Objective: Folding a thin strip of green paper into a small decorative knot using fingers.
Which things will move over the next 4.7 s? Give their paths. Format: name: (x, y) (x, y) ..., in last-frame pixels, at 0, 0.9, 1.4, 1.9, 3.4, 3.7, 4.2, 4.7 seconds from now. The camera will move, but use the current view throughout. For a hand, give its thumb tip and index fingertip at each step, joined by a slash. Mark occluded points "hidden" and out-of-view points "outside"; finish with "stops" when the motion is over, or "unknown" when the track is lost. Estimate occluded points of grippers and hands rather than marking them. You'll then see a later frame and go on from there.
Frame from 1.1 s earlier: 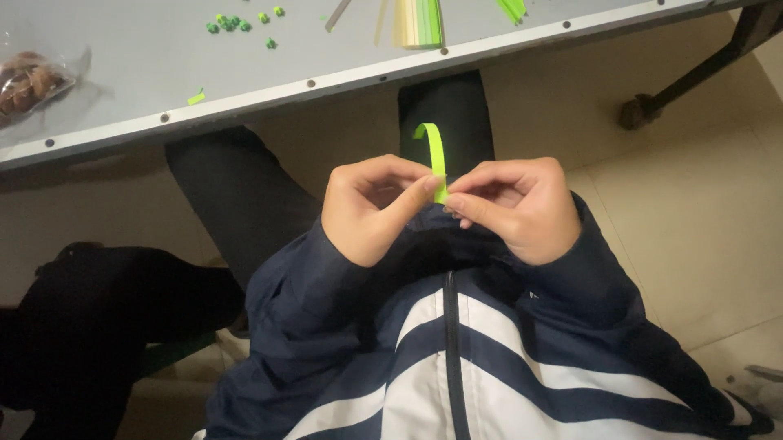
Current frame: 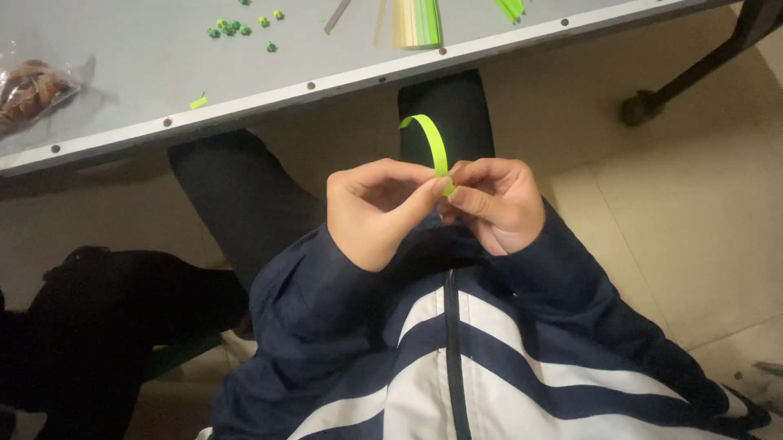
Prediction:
lime green paper strip: (437, 145) (427, 152) (458, 159) (501, 200) (447, 183) (447, 189) (443, 200) (438, 185)
left hand: (453, 185)/(446, 175) (462, 216)/(454, 188) (454, 209)/(449, 193) (421, 172)/(427, 174) (442, 198)/(441, 172) (445, 186)/(444, 174) (440, 186)/(445, 182) (444, 191)/(444, 175)
right hand: (447, 197)/(453, 188) (448, 206)/(464, 199) (469, 217)/(459, 186) (611, 160)/(484, 206) (456, 183)/(456, 187) (446, 191)/(449, 187) (446, 202)/(451, 201) (434, 194)/(439, 190)

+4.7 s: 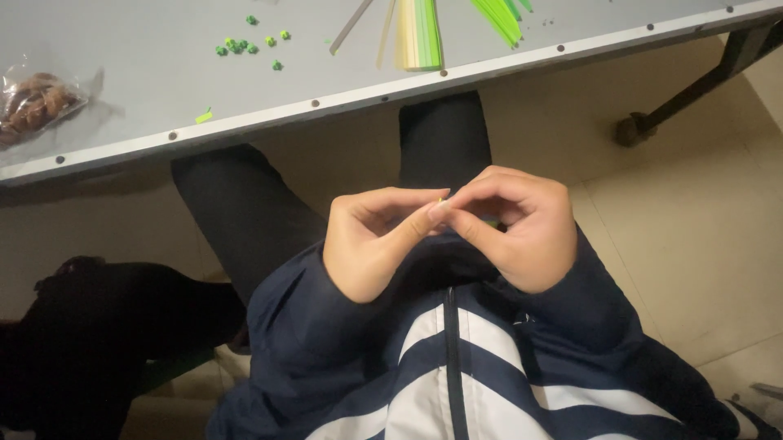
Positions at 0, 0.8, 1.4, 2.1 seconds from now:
lime green paper strip: (442, 203) (466, 210) (465, 210) (444, 214)
left hand: (447, 209)/(447, 194) (433, 195)/(439, 195) (424, 204)/(433, 204) (435, 204)/(447, 194)

